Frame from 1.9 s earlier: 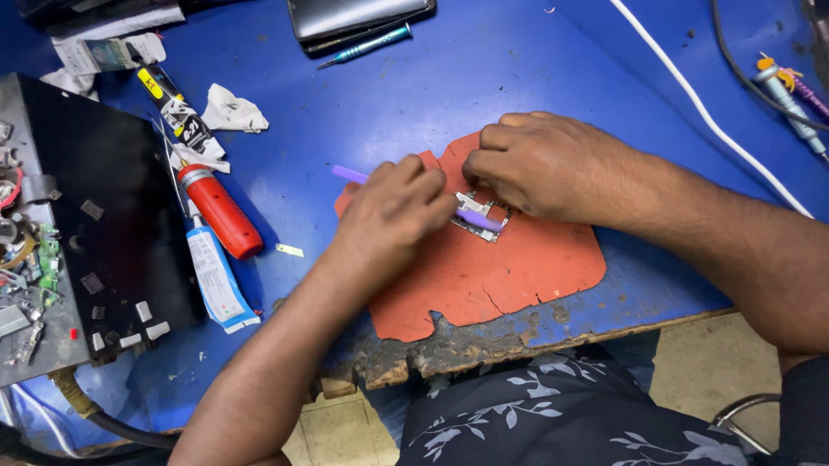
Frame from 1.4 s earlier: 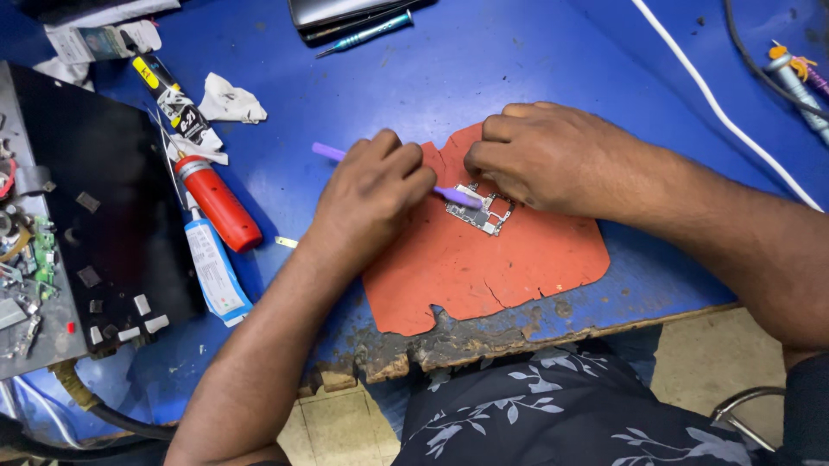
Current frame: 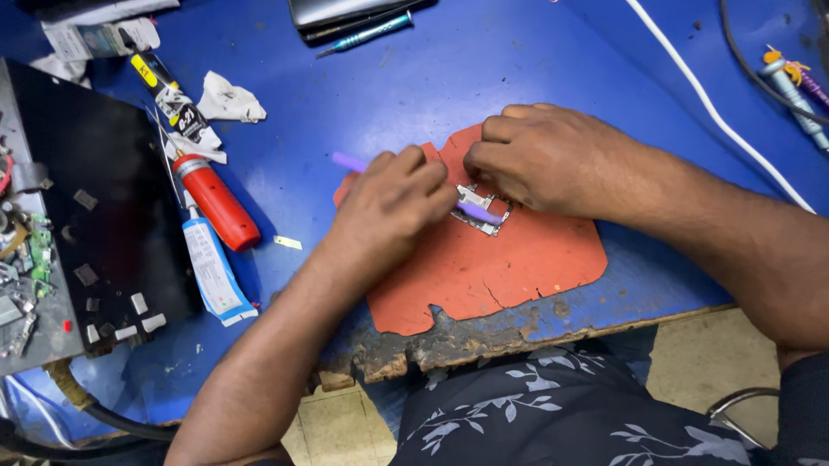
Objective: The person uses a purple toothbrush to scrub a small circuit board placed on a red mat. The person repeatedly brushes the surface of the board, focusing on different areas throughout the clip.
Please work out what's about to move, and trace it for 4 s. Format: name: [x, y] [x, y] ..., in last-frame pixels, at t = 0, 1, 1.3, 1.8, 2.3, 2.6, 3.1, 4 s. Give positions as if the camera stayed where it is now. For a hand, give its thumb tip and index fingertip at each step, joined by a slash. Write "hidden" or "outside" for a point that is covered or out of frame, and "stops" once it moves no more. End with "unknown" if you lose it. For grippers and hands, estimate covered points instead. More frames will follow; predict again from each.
purple toothbrush: [417, 189] [397, 174] [396, 171] [415, 184] [402, 179] [400, 178] [401, 177] [415, 190]

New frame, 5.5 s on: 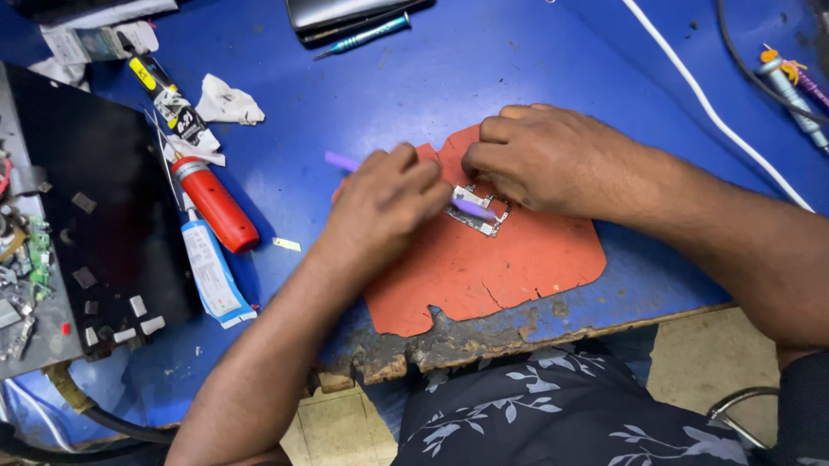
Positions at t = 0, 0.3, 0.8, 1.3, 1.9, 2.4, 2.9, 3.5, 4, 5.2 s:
purple toothbrush: [412, 186] [415, 189] [386, 172] [466, 216] [513, 104] [513, 123] [507, 146] [512, 134] [498, 149] [487, 178]
small circuit board: [477, 211] [478, 211] [479, 215] [478, 215] [477, 216] [460, 220] [463, 211] stops
left hand: [422, 203]/[424, 196] [426, 208]/[436, 194] [389, 194]/[397, 181] [461, 224]/[457, 191] [487, 237]/[474, 193] [434, 243]/[472, 198] [427, 229]/[459, 178] [414, 229]/[456, 175] [416, 227]/[456, 173] [407, 232]/[456, 177]
right hand: [489, 185]/[480, 174] [491, 185]/[482, 172] [498, 193]/[484, 177] [477, 245]/[475, 223] [513, 112]/[509, 93] [522, 126]/[519, 101] [514, 149]/[522, 137] [528, 136]/[526, 131] [546, 148]/[511, 145] [540, 159]/[502, 157]

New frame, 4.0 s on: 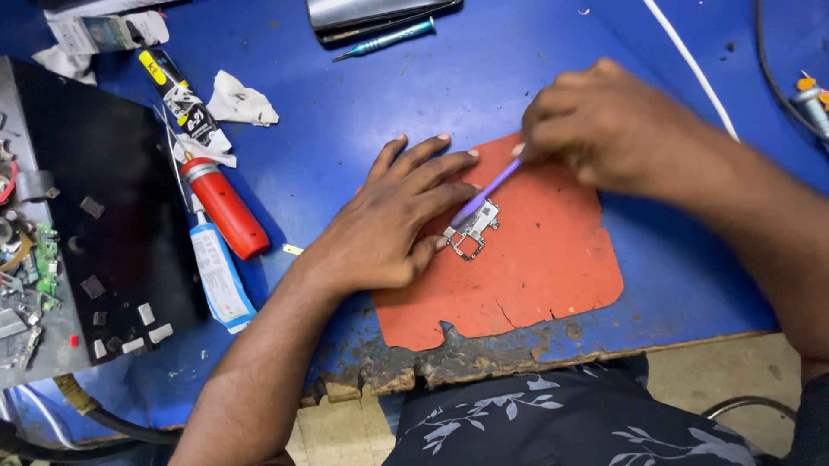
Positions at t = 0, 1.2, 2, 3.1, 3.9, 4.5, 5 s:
purple toothbrush: [513, 166] [501, 194] [524, 159] [520, 171] [511, 185] [511, 184] [539, 153]
left hand: [427, 242]/[470, 189] [419, 247]/[471, 193] [419, 222]/[469, 192] [437, 214]/[471, 195] [439, 212]/[471, 194] [437, 213]/[471, 194] [444, 215]/[473, 192]
right hand: [562, 167]/[528, 163] [555, 177]/[517, 174] [565, 159]/[533, 161] [569, 183]/[540, 168] [576, 187]/[537, 181] [582, 176]/[538, 170] [571, 156]/[541, 151]

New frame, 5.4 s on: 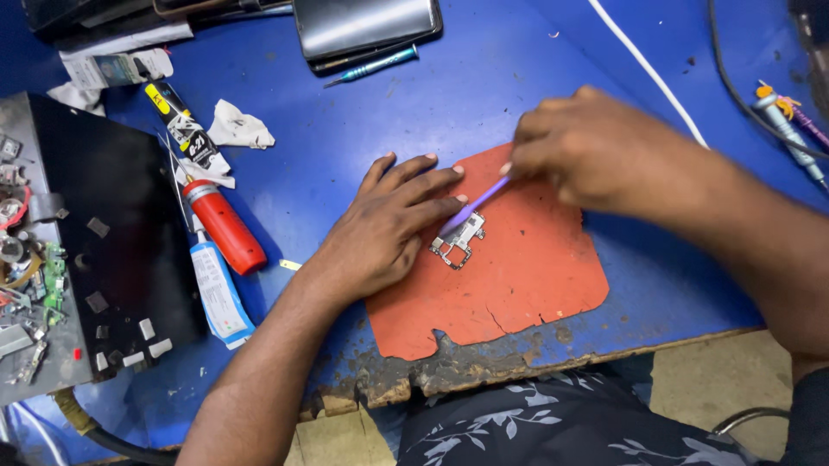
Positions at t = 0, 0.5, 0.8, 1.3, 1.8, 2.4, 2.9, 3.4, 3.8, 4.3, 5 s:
purple toothbrush: [505, 181] [500, 192] [497, 196] [510, 175] [505, 177] [498, 196] [507, 174] [506, 184] [520, 162] [494, 193] [494, 196]
left hand: [431, 226]/[458, 204] [434, 222]/[459, 203] [432, 223]/[459, 203] [433, 226]/[457, 205] [422, 225]/[459, 201] [416, 226]/[459, 203] [423, 227]/[458, 203] [421, 224]/[459, 200] [426, 227]/[458, 202] [416, 228]/[460, 203] [415, 231]/[459, 203]
right hand: [559, 193]/[516, 176] [554, 202]/[515, 187] [563, 200]/[521, 184] [557, 173]/[517, 170] [557, 177]/[512, 172] [564, 195]/[512, 185] [557, 180]/[514, 168] [572, 182]/[525, 174] [541, 162]/[512, 158] [554, 182]/[515, 177] [561, 194]/[510, 188]

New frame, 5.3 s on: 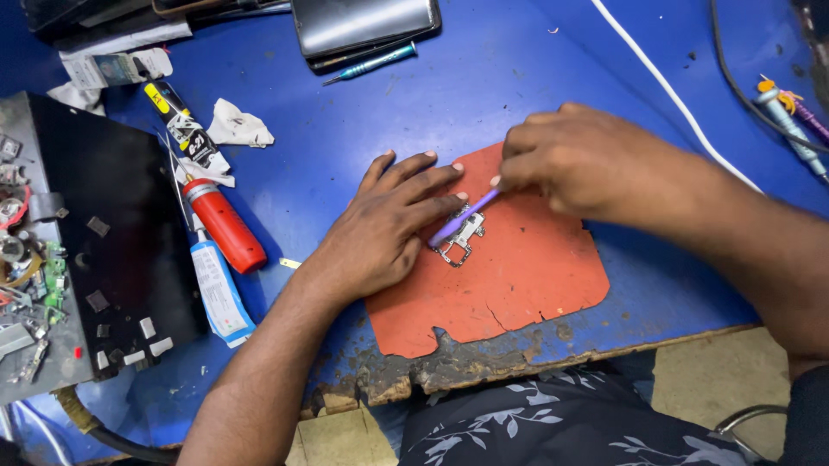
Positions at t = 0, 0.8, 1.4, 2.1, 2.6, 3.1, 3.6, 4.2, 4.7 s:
purple toothbrush: [494, 193] [512, 168] [507, 177] [508, 173] [490, 200] [513, 167] [495, 196] [495, 194] [515, 170]

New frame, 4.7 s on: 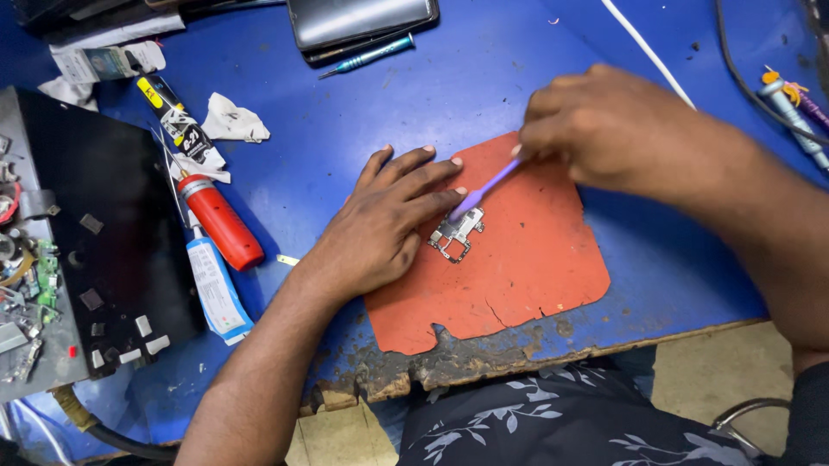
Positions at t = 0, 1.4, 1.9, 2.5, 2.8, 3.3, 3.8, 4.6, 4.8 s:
purple toothbrush: [514, 164] [513, 165] [492, 191] [493, 187] [506, 174] [503, 182] [506, 176] [495, 192] [510, 172]
left hand: [423, 220]/[460, 195] [423, 222]/[458, 195] [405, 230]/[457, 195] [409, 225]/[459, 193] [419, 222]/[458, 195] [419, 221]/[458, 195] [421, 221]/[458, 194] [410, 228]/[458, 196] [420, 223]/[457, 196]
right hand: [543, 168]/[515, 161] [540, 169]/[517, 163] [562, 186]/[510, 180] [563, 189]/[512, 174] [559, 189]/[511, 168] [559, 195]/[513, 174] [560, 185]/[519, 168] [563, 193]/[521, 179] [559, 178]/[515, 165]

